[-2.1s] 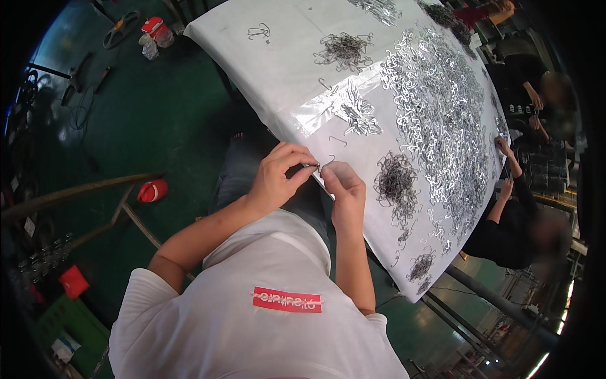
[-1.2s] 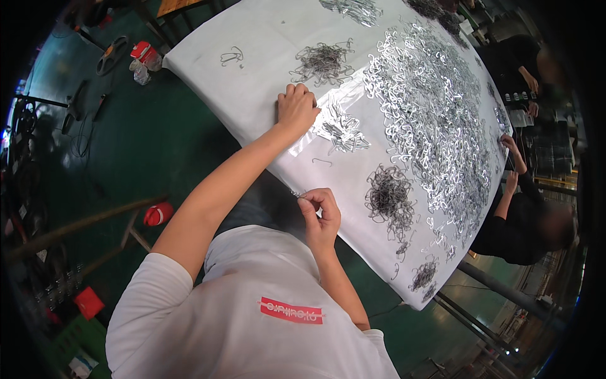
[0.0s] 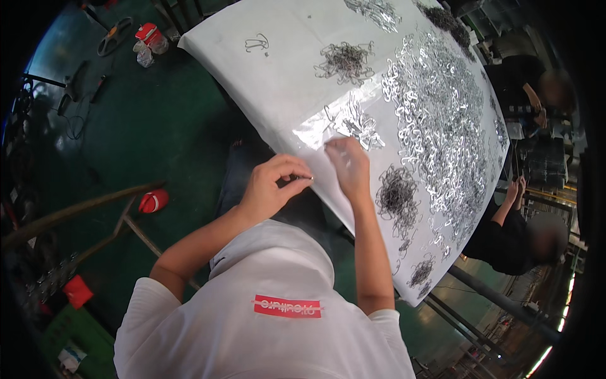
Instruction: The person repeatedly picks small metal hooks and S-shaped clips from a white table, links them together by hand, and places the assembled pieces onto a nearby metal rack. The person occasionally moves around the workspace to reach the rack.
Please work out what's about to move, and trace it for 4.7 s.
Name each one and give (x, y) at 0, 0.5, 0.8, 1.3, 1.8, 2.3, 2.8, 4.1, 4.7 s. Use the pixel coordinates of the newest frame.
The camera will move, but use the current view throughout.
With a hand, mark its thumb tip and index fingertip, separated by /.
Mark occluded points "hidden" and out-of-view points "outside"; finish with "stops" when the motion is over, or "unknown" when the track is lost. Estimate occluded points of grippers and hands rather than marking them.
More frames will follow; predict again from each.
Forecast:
bunch of linked metal hooks and clips: (303, 177) (298, 178) (302, 183) (306, 187) (314, 194) (321, 191) (320, 195) (308, 179) (309, 176)
left hand: (304, 183)/(308, 175) (298, 182)/(301, 175) (302, 187)/(305, 181) (308, 191)/(312, 183) (311, 196)/(315, 188) (309, 180)/(314, 168) (331, 112)/(327, 108) (309, 184)/(311, 177) (312, 182)/(313, 174)
right hand: (329, 149)/(330, 147) (328, 81)/(330, 78) (333, 77)/(336, 75) (353, 90)/(357, 85) (329, 194)/(339, 183) (331, 195)/(345, 198) (325, 205)/(334, 207) (342, 98)/(343, 100) (342, 88)/(339, 94)

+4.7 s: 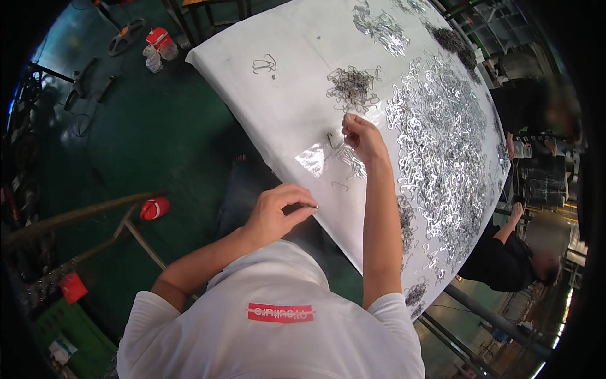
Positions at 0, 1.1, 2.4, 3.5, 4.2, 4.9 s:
bunch of linked metal hooks and clips: (309, 206) (322, 224) (326, 211) (310, 207) (327, 216) (335, 221)
left hand: (311, 211)/(312, 204) (316, 179)/(321, 171) (325, 215)/(329, 208) (311, 210)/(316, 204) (324, 219)/(333, 210) (342, 143)/(338, 142)
right hand: (346, 116)/(343, 121) (329, 228)/(330, 225) (320, 221)/(323, 218) (356, 156)/(352, 160) (342, 215)/(342, 205) (339, 224)/(342, 223)

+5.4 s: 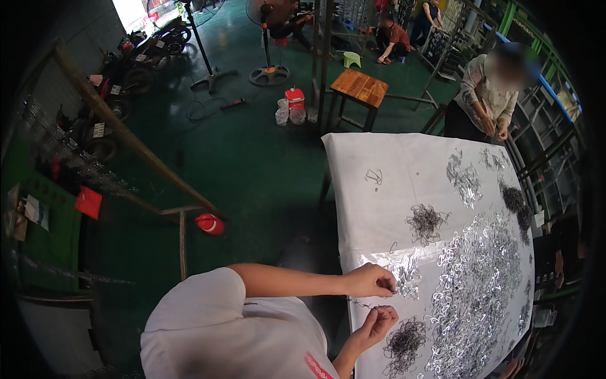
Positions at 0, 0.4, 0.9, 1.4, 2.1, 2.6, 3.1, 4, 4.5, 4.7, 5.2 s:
bunch of linked metal hooks and clips: (365, 305) (367, 305) (365, 303) (354, 294) (353, 283) (350, 284) (349, 287) (357, 305) (356, 310) (354, 309) (355, 301)
left hand: (390, 294)/(391, 290) (374, 300)/(376, 295) (363, 301)/(368, 296) (351, 295)/(355, 290) (351, 286)/(354, 280) (347, 287)/(350, 282) (347, 291)/(350, 285) (351, 303)/(356, 299) (396, 274)/(399, 271) (399, 274)/(401, 271) (370, 292)/(373, 289)
right hand: (373, 311)/(373, 312) (370, 309)/(370, 309) (361, 304)/(364, 305) (405, 234)/(408, 224) (416, 220)/(416, 218) (409, 225)/(410, 223) (397, 232)/(401, 233) (365, 307)/(365, 306) (355, 318)/(357, 317) (354, 316)/(355, 316) (358, 306)/(359, 305)

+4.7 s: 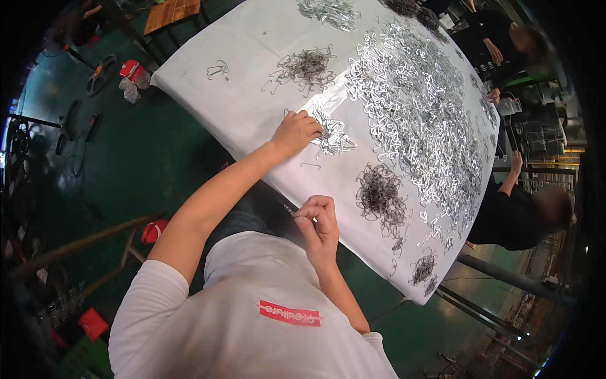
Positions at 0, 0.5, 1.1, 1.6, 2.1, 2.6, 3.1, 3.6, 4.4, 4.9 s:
bunch of linked metal hooks and clips: (290, 210) (285, 200) (278, 192) (258, 193) (250, 188) (266, 187) (275, 193) (278, 202) (281, 193) (244, 180)
left hand: (318, 136)/(319, 132) (290, 181)/(293, 175) (270, 194)/(275, 186) (256, 198)/(258, 191) (250, 194)/(254, 184) (264, 193)/(270, 183) (274, 194)/(278, 178) (303, 127)/(301, 124) (274, 190)/(278, 180) (244, 188)/(245, 176)
right hand: (297, 216)/(297, 215) (292, 204)/(293, 201) (274, 201)/(276, 197) (275, 97)/(281, 99) (273, 94)/(279, 97) (286, 180)/(284, 181) (288, 190)/(290, 187) (284, 206)/(288, 203) (279, 199)/(284, 194) (310, 117)/(309, 112)

